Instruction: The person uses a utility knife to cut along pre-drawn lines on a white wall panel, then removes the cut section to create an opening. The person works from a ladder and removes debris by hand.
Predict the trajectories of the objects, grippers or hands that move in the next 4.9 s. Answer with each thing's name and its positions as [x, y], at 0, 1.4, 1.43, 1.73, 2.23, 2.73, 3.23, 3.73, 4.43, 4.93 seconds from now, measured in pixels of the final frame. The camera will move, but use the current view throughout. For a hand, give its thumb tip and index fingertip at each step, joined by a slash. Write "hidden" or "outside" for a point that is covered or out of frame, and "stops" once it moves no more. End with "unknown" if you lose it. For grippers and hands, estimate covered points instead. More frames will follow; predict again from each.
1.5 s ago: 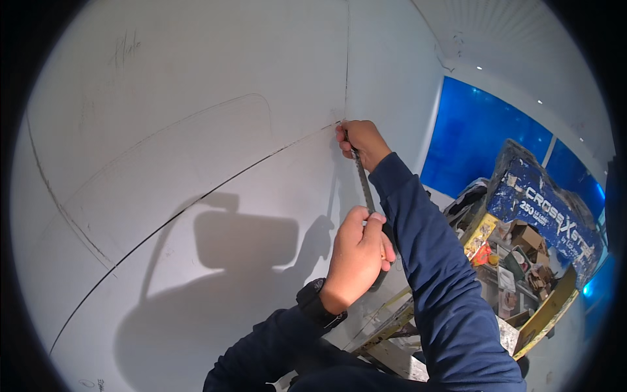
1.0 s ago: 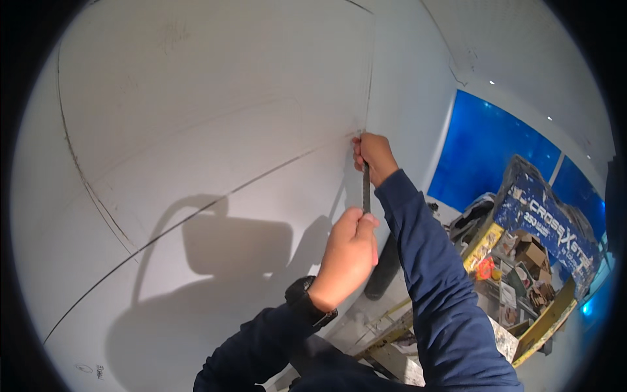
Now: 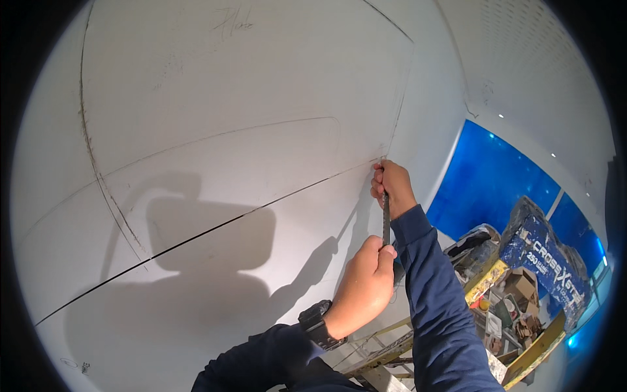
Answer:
dark hacksaw blade: [386, 218] [396, 216] [396, 216] [398, 169] [405, 222] [396, 224] [400, 226] [389, 221] [304, 265] [189, 295]
left hand: [388, 245]/[389, 255] [407, 246]/[403, 256] [408, 248]/[405, 258] [331, 276]/[333, 264] [170, 299]/[151, 280] [178, 296]/[154, 276] [176, 287]/[155, 268] [189, 280]/[167, 263] [286, 310]/[290, 309] [186, 307]/[181, 298]
right hand: [381, 160]/[375, 165] [383, 165]/[377, 172] [382, 166]/[377, 172] [393, 168]/[393, 173] [387, 167]/[389, 171] [384, 165]/[386, 173] [386, 166]/[386, 171] [380, 167]/[381, 171] [359, 199]/[336, 209] [521, 108]/[505, 87]

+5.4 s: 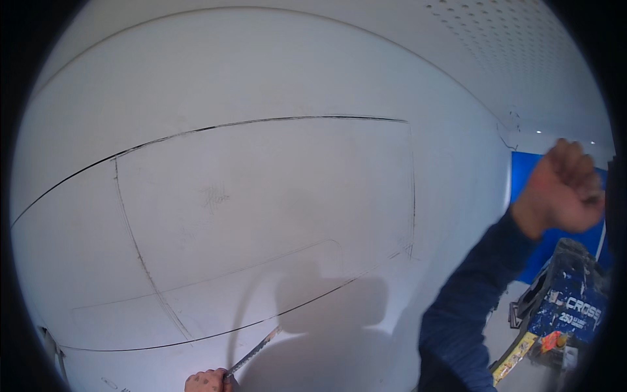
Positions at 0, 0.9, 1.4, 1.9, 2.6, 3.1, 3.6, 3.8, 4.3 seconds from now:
dark hacksaw blade: [238, 365] [240, 362] [232, 355] [229, 355] [247, 353] [236, 356] [302, 342] [324, 327] [345, 307]
left hand: [226, 374]/[224, 367] [230, 373]/[227, 368] [227, 372]/[225, 366] [221, 373]/[220, 368] [232, 373]/[230, 366] [224, 374]/[225, 369] [293, 366]/[301, 365] [327, 357]/[339, 359] [269, 316]/[262, 296]
right hand: [572, 144]/[547, 159] [437, 132]/[428, 153] [576, 142]/[548, 154] [423, 129]/[419, 154] outside outside [322, 376]/[334, 360] [330, 342]/[331, 343] [338, 312]/[337, 319]

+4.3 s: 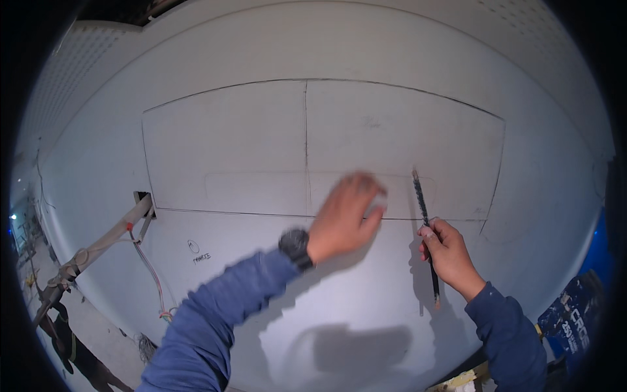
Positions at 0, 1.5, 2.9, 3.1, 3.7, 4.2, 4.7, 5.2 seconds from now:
dark hacksaw blade: [428, 230] [431, 217] [460, 106] [467, 108] [422, 133] [431, 181] [423, 193] [415, 195]
left hand: [384, 206]/[384, 192] [338, 95]/[327, 76] [328, 129]/[318, 97] [327, 128]/[317, 96] unknown
right hand: [423, 231]/[419, 239] [431, 223]/[431, 229] [446, 111]/[434, 98] [449, 110]/[437, 99] [432, 146]/[426, 135] [430, 182]/[430, 183] [417, 191]/[417, 195] [417, 198]/[410, 200]

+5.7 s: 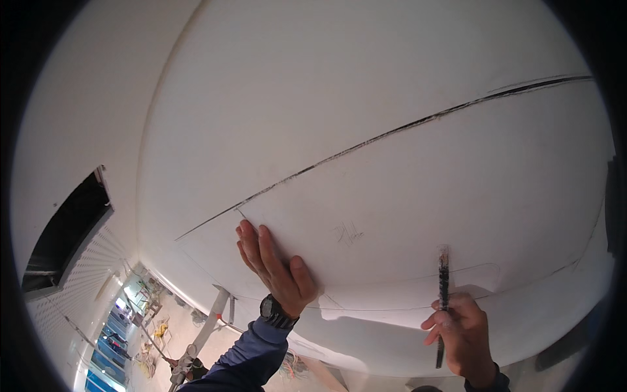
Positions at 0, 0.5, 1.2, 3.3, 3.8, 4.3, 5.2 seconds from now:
dark hacksaw blade: [444, 304] [434, 276] [323, 288] [255, 223] [263, 219] [228, 226] [250, 240]
left hand: [296, 255]/[259, 223] [388, 346]/[407, 334] [285, 349]/[310, 364] unknown
right hand: [440, 314]/[437, 307] [410, 282]/[412, 273] [340, 190]/[340, 236] [291, 155]/[292, 206] [308, 151]/[295, 206] [276, 165]/[255, 230] [286, 161]/[273, 223]

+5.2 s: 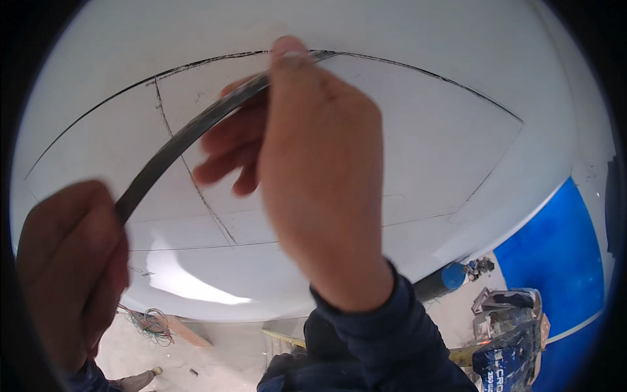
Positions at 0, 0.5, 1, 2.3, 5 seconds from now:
dark hacksaw blade: [186, 137] [183, 144] [196, 116] [189, 115] hidden
left hand: [112, 211]/[114, 257] [111, 205]/[113, 280] [128, 143]/[123, 216] [105, 153]/[107, 259] unknown
right hand: [298, 42]/[237, 113] [207, 86]/[186, 190] [271, 48]/[223, 145] [219, 48]/[186, 149] outside/[528, 391]

